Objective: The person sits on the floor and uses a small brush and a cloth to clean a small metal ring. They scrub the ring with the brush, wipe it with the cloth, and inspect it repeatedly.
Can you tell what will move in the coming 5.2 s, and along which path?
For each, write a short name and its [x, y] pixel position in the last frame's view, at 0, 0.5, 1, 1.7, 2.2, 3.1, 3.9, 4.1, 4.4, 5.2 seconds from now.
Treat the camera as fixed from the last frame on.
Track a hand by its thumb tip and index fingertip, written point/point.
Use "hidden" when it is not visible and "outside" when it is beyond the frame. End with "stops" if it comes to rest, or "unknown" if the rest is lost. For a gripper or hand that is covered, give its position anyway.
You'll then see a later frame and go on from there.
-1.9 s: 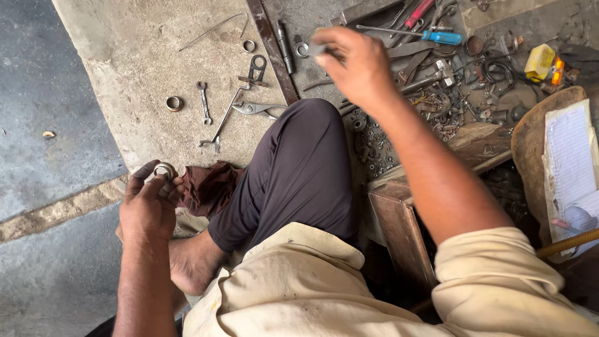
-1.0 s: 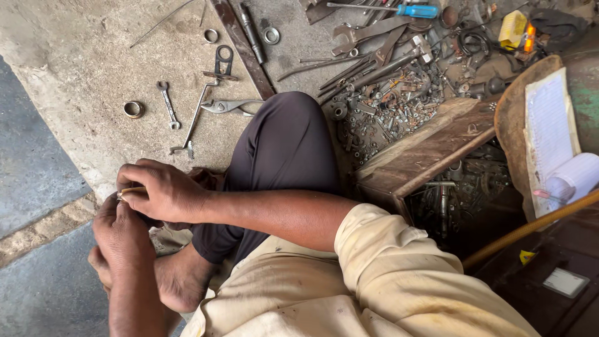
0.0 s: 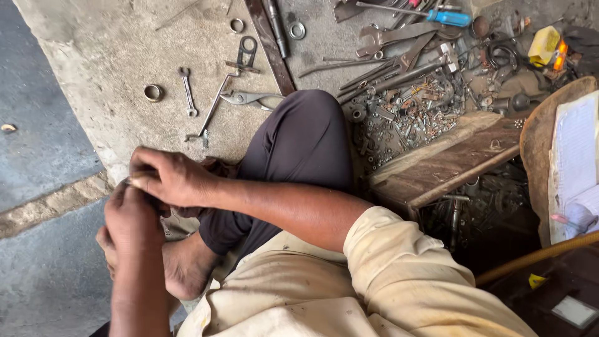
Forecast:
small yellow-brown scrubbing piece: [140, 174] [142, 176] [186, 136] [157, 170] [155, 173] [165, 169] [157, 184] [163, 176] [165, 177] [162, 171]
left hand: [135, 179]/[150, 176] [145, 183]/[159, 179] [163, 176]/[166, 161] [156, 166]/[157, 153] [158, 172]/[160, 160] [160, 177]/[165, 158] [167, 168]/[181, 168] [174, 168]/[187, 169] [167, 171]/[184, 170] [175, 169]/[183, 168]
right hand: [139, 178]/[140, 167] [141, 182]/[143, 174] [183, 137]/[184, 131] [149, 175]/[156, 170] [149, 177]/[159, 172] [164, 170]/[163, 164] [158, 180]/[157, 173] [160, 175]/[160, 167] [162, 179]/[160, 171] [164, 174]/[163, 167]

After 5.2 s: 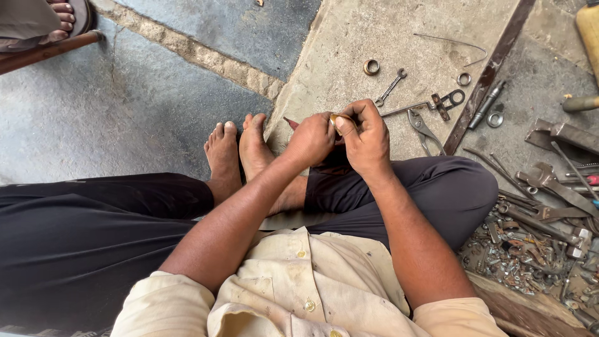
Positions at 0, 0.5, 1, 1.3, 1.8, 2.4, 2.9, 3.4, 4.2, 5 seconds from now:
small shiny metal ring: [333, 119] [341, 116] [344, 124] [338, 118] [334, 119] [338, 115] [342, 115] [342, 122] [338, 114] [343, 124]
small yellow-brown scrubbing piece: [341, 117] [352, 122] [355, 118] [350, 127] [350, 125] [356, 123] [354, 120] [358, 107] [356, 118] [356, 113]
left hand: [338, 122]/[337, 125] [342, 122]/[332, 119] [342, 128]/[337, 129] [338, 119]/[340, 127] [342, 112]/[336, 140] [348, 108]/[341, 127] [348, 114]/[346, 131] [337, 120]/[332, 114] [340, 112]/[330, 115] [342, 121]/[333, 124]
right hand: [339, 120]/[345, 116] [345, 124]/[352, 119] [349, 114]/[356, 110] [343, 125]/[349, 120] [350, 124]/[356, 119] [344, 118]/[348, 122] [345, 116]/[352, 112] [359, 102]/[363, 102] [347, 120]/[351, 115] [348, 111]/[354, 107]

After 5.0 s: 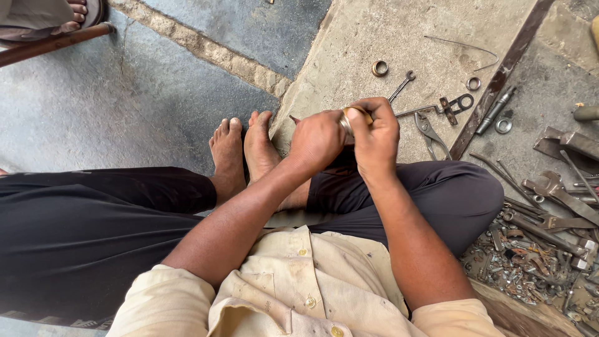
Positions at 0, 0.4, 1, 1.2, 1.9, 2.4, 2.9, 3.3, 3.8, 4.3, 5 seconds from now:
left hand: [345, 121]/[336, 124] [339, 126]/[332, 127] [345, 118]/[339, 131] [342, 127]/[334, 131] [340, 126]/[330, 133] [344, 131]/[333, 132] [342, 128]/[331, 136] [335, 125]/[328, 130] [339, 126]/[330, 129] [340, 118]/[330, 130] [340, 117]/[334, 127]
right hand: [352, 111]/[357, 108] [346, 114]/[350, 111] [352, 117]/[358, 111] [348, 113]/[352, 109] [355, 107]/[360, 101] [348, 117]/[355, 113] [365, 112]/[370, 110] [341, 117]/[346, 113] [342, 117]/[349, 113] [350, 121]/[354, 118] [349, 121]/[353, 117]

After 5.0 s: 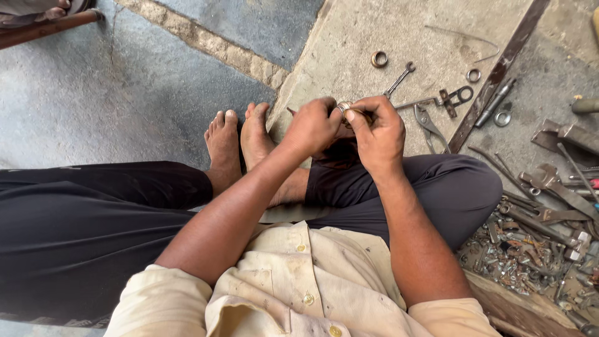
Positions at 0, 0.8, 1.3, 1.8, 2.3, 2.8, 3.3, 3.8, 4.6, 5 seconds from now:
small yellow-brown scrubbing piece: [356, 114] [373, 102] [356, 114] [352, 125] [371, 104] [353, 112] [355, 111] [361, 110] [352, 113] [355, 109]
left hand: [340, 111]/[334, 122] [335, 110]/[327, 128] [339, 119]/[327, 131] [338, 116]/[328, 134] [336, 114]/[327, 126] [340, 118]/[330, 128] [341, 103]/[338, 132] [340, 106]/[334, 129] [343, 103]/[341, 122] [343, 118]/[338, 119]
right hand: [349, 115]/[353, 111] [370, 98]/[372, 95] [349, 114]/[354, 110] [343, 124]/[348, 117] [361, 103]/[363, 99] [342, 112]/[344, 108] [346, 115]/[350, 109] [358, 107]/[361, 102] [353, 111]/[354, 102] [349, 109]/[352, 104]

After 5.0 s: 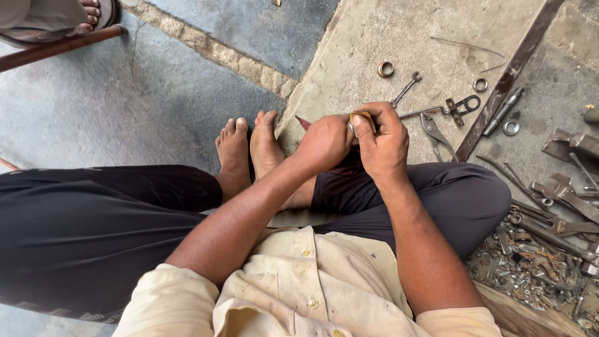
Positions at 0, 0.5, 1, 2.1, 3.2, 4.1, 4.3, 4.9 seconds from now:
small shiny metal ring: [351, 126] [347, 127] [350, 128] [349, 133] [347, 130] [350, 104] [351, 108] [352, 110]
small yellow-brown scrubbing piece: [362, 119] [363, 128] [362, 114] [363, 125] [362, 127] [378, 111] [377, 122] [377, 110]
left hand: [351, 128]/[346, 128] [347, 132]/[331, 139] [343, 129]/[332, 132] [345, 136]/[337, 137] [342, 131]/[333, 135] [348, 112]/[349, 103] [347, 112]/[350, 103] [353, 122]/[350, 112]
right hand: [357, 118]/[360, 113] [356, 127]/[358, 122] [357, 114]/[359, 109] [354, 133]/[353, 124] [354, 130]/[356, 124] [383, 113]/[380, 102] [383, 113]/[378, 108] [376, 112]/[381, 99]

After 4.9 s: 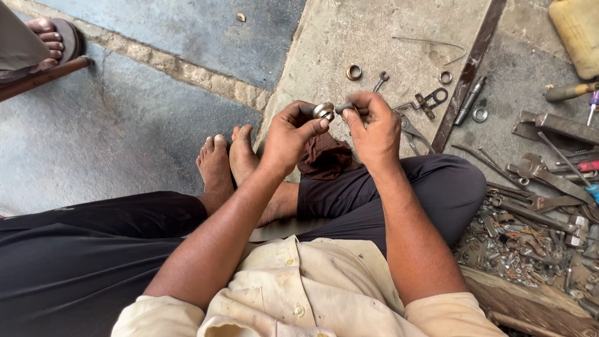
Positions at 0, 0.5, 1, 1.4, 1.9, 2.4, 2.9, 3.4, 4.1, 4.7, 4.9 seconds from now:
small shiny metal ring: [324, 111] [324, 112] [326, 116] [325, 116] [325, 115] [325, 113] [330, 118] [325, 119] [322, 123] stops
small yellow-brown scrubbing piece: [347, 109] [340, 111] hidden hidden hidden [345, 112] [348, 112] [339, 119] hidden hidden hidden
left hand: [326, 123]/[322, 114] [327, 124]/[323, 116] [323, 125]/[324, 112] [327, 124]/[320, 115] [326, 127]/[322, 117] [325, 122]/[324, 114] [330, 126]/[329, 120] [328, 127]/[324, 115] [320, 130]/[320, 116] stops
right hand: [347, 111]/[350, 98] [338, 116]/[339, 109] [336, 121]/[334, 116] [336, 122]/[334, 115] [330, 122]/[329, 114] [343, 111]/[344, 108] [342, 111]/[342, 109] [338, 119]/[337, 112] [334, 125]/[329, 118] stops

